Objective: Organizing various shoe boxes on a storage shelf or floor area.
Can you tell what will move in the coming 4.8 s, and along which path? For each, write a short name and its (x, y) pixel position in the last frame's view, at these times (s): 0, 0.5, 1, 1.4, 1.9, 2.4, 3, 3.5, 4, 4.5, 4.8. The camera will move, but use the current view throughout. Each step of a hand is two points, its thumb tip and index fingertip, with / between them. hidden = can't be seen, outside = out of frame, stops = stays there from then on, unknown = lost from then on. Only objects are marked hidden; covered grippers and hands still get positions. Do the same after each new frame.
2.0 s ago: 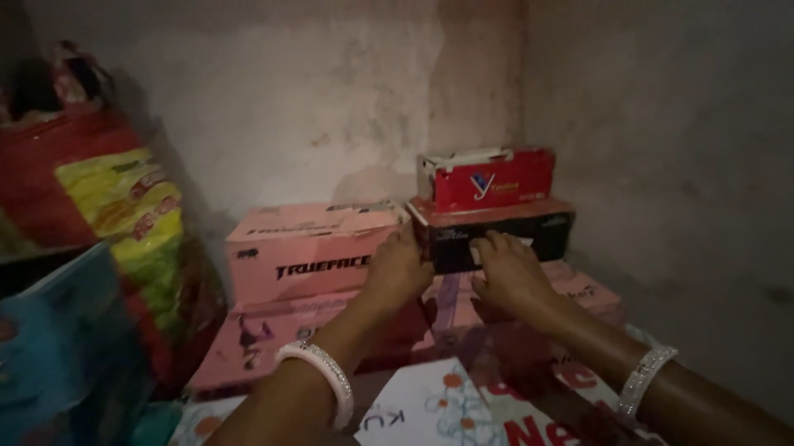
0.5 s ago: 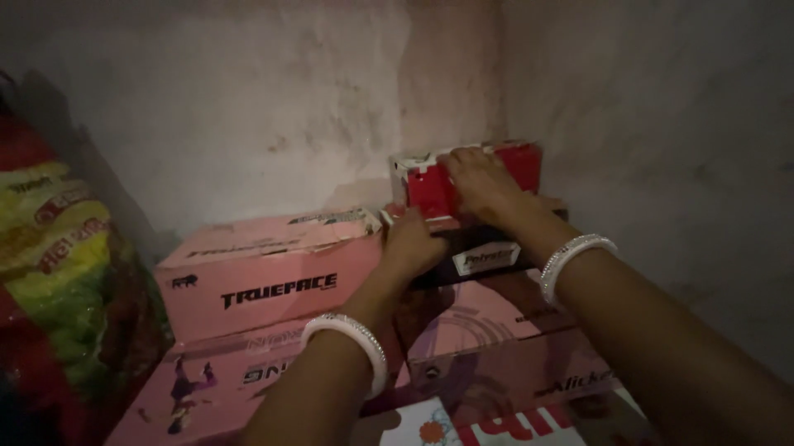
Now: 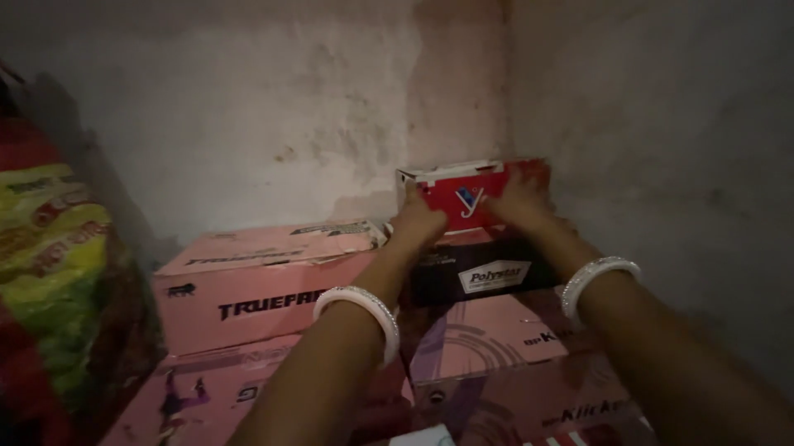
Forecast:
red and white Youlive shoe box: (474, 195) (479, 197) (469, 205) (474, 207) (466, 205) (485, 225) (490, 249) (411, 353) outside outside outside
left hand: (441, 216)/(405, 181) (443, 207)/(435, 187) (427, 187)/(440, 206) (438, 209)/(440, 204) (455, 228)/(432, 206) (417, 191)/(432, 212) (420, 228)/(435, 235) (304, 317)/(321, 337) outside outside outside
right hand: (480, 205)/(510, 157) (493, 181)/(521, 161) (474, 186)/(484, 176) (478, 219)/(473, 182) (475, 188)/(474, 185) (468, 216)/(469, 202) (497, 309)/(490, 219) (405, 424)/(384, 320) outside outside outside

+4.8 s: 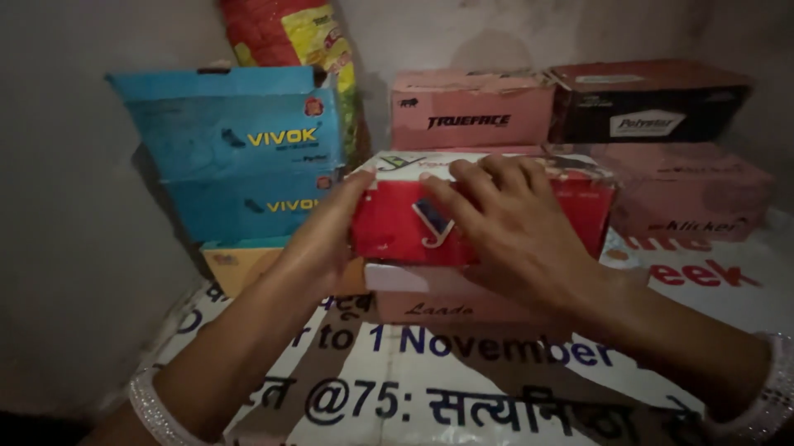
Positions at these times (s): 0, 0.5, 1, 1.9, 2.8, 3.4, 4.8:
red and white Youlive shoe box: (481, 206) (439, 208) (304, 288) (283, 324) (299, 340) stops
left hand: (365, 172)/(381, 179) (282, 205)/(292, 207) (108, 385)/(118, 320) (109, 337)/(125, 317) (424, 189)/(430, 176) (500, 160)/(496, 156) (446, 92)/(453, 78)
right hand: (470, 266)/(427, 180) (389, 274)/(342, 217) (239, 387)/(185, 334) (221, 428)/(176, 356) (392, 291)/(393, 277) (547, 186)/(548, 155) (530, 89)/(519, 71)

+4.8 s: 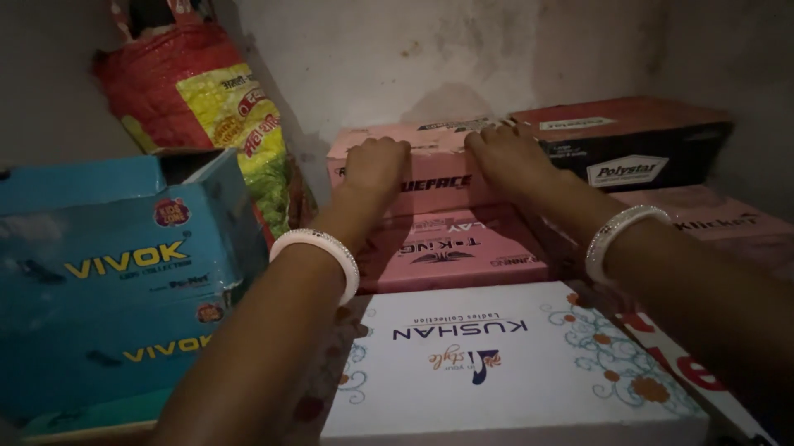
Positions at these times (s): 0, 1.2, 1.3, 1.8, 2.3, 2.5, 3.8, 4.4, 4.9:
pink Trueface shoe box: (428, 170) (456, 187) (462, 192) (458, 231) (459, 231) (469, 242) (443, 424) outside (400, 382)
left hand: (392, 172)/(398, 156) (396, 169)/(405, 164) (396, 180)/(407, 171) (397, 259)/(388, 183) (387, 263)/(375, 198) (387, 275)/(373, 207) outside/(230, 373) outside outside
right hand: (487, 163)/(472, 143) (531, 156)/(513, 150) (542, 161)/(522, 154) (561, 242)/(555, 194) (562, 249)/(565, 198) (580, 257)/(578, 208) outside/(613, 359) outside/(656, 438) (641, 334)/(628, 289)

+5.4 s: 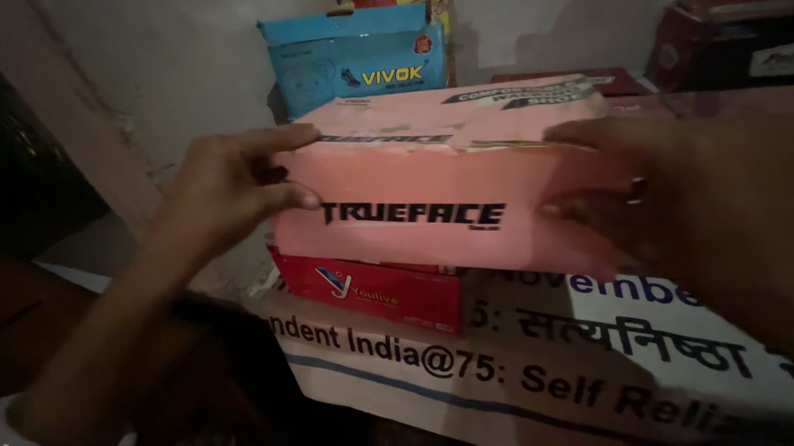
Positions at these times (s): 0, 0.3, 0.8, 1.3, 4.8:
pink Trueface shoe box: (453, 183) (414, 189) (339, 186) (335, 182) (441, 174)
left hand: (315, 202)/(312, 137) (285, 209)/(287, 144) (218, 208)/(221, 156) (216, 209)/(213, 154) (641, 209)/(626, 192)
right hand: (663, 195)/(666, 138) (507, 216)/(517, 156) (404, 219)/(420, 180) (395, 198)/(417, 177) unknown

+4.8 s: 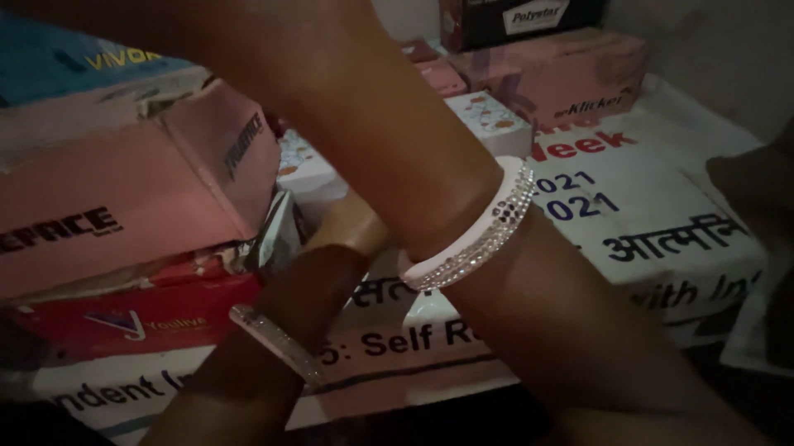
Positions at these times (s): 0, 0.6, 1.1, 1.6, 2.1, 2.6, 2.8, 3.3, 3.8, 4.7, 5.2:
left hand: (423, 164)/(413, 151) (420, 149)/(405, 149) (439, 154)/(408, 139) (440, 167)/(417, 141) (431, 161)/(417, 157) (434, 158)/(413, 145) (429, 164)/(417, 140) (455, 158)/(428, 133) (476, 122)/(469, 102) (423, 106)/(423, 107) (409, 83)/(399, 114)

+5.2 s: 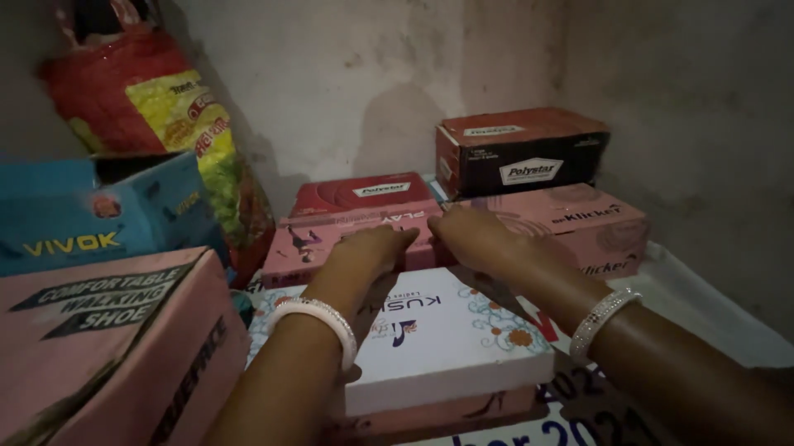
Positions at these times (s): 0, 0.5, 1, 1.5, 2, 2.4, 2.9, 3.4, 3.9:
black and red Polystar shoe box: (521, 154) (521, 154) (521, 154) (533, 142) (535, 140) (530, 133) (537, 138) (535, 146) (541, 155)
left hand: (410, 233)/(397, 259) (400, 248)/(407, 242) (466, 216)/(473, 212) (493, 135)/(473, 116) (490, 124)/(471, 124) (474, 121)/(464, 123) (477, 113)/(439, 106) (447, 114)/(477, 127) (459, 117)/(473, 130)
right hand: (448, 235)/(444, 238) (451, 244)/(445, 239) (487, 222)/(485, 217) (550, 144)/(572, 124) (593, 95)/(607, 112) (594, 85)/(580, 108) (601, 84)/(599, 106) (620, 109)/(618, 136) (624, 104)/(614, 123)

